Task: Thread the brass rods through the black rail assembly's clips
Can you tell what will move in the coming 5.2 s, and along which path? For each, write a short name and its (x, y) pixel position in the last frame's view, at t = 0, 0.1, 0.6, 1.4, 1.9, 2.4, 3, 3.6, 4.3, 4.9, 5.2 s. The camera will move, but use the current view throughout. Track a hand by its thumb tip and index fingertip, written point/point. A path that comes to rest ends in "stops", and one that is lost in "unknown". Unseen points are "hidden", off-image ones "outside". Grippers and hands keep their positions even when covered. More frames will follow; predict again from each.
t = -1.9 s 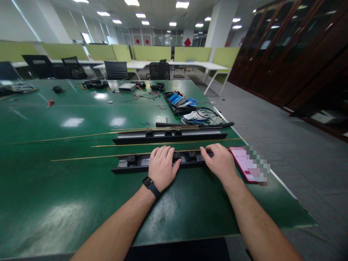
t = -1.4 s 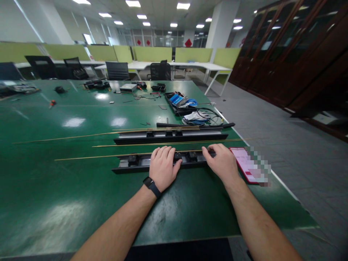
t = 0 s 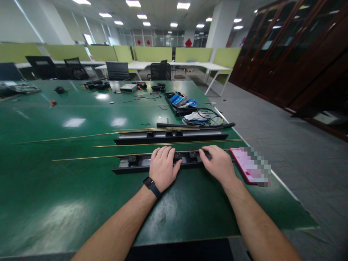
right hand: (201, 151)/(201, 150) (202, 150)/(202, 150) (206, 148)/(207, 151) (202, 150)/(201, 150) (208, 147)/(209, 150) (200, 151)/(199, 151) (203, 149)/(203, 150) (207, 147)/(207, 150) (206, 148)/(208, 150) (203, 149)/(205, 151) (206, 148)/(208, 151)

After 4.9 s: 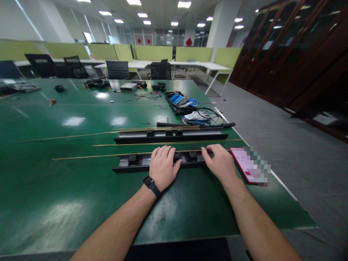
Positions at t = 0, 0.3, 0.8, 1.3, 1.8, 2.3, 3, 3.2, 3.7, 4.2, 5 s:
left hand: (181, 159)/(177, 149) (181, 159)/(177, 149) (181, 159)/(177, 149) (180, 159)/(177, 149) (181, 159)/(178, 149) (180, 159)/(177, 149) (181, 159)/(177, 150) (181, 159)/(177, 151) (181, 159)/(176, 151) (180, 159)/(176, 151) (175, 162)/(170, 154)

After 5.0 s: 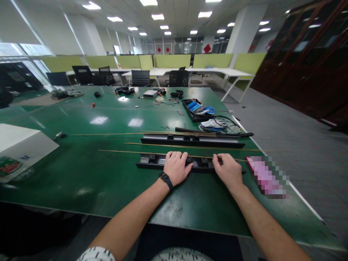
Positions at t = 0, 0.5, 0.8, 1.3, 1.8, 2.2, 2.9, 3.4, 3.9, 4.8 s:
thin brass rod: (162, 154) (156, 153) (156, 152) (156, 151) (156, 152) (160, 151) (164, 152) (162, 151) (158, 151) (153, 151)
left hand: (193, 163)/(187, 156) (183, 162)/(180, 155) (183, 160)/(180, 153) (184, 159)/(180, 152) (184, 159)/(181, 152) (188, 158)/(184, 152) (192, 159)/(188, 154) stops
right hand: (215, 156)/(216, 157) (206, 156)/(207, 159) (205, 152)/(207, 157) (208, 154)/(207, 155) (212, 153)/(211, 155) (215, 152)/(214, 154) (219, 151)/(218, 155) (219, 151)/(219, 155) (214, 154)/(212, 154) (214, 154)/(211, 155)

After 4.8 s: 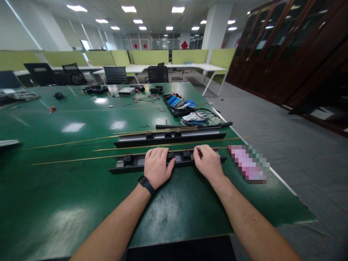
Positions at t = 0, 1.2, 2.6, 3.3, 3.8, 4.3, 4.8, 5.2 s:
thin brass rod: (128, 155) (119, 156) (112, 157) (110, 158) (108, 157) stops
right hand: (196, 149)/(194, 150) (198, 148)/(197, 149) (198, 148)/(196, 146) (198, 148)/(196, 147) (193, 150)/(191, 146) (194, 149)/(192, 148) (192, 151)/(187, 147) (195, 149)/(192, 148)

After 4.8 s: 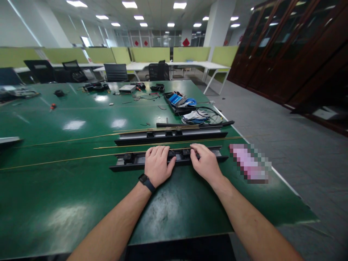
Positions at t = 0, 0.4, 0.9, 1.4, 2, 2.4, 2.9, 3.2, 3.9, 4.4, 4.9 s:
right hand: (193, 150)/(188, 146) (196, 148)/(193, 147) (193, 147)/(190, 149) (192, 148)/(188, 148) (194, 147)/(192, 149) (196, 146)/(194, 145) (196, 147)/(194, 149) (198, 146)/(197, 144) (196, 148)/(193, 149) stops

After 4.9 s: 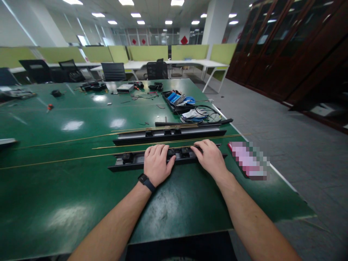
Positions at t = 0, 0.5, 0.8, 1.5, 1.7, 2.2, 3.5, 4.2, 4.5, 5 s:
thin brass rod: (107, 154) (108, 155) (108, 154) (108, 155) (109, 154) (111, 154) (116, 154) (118, 154) stops

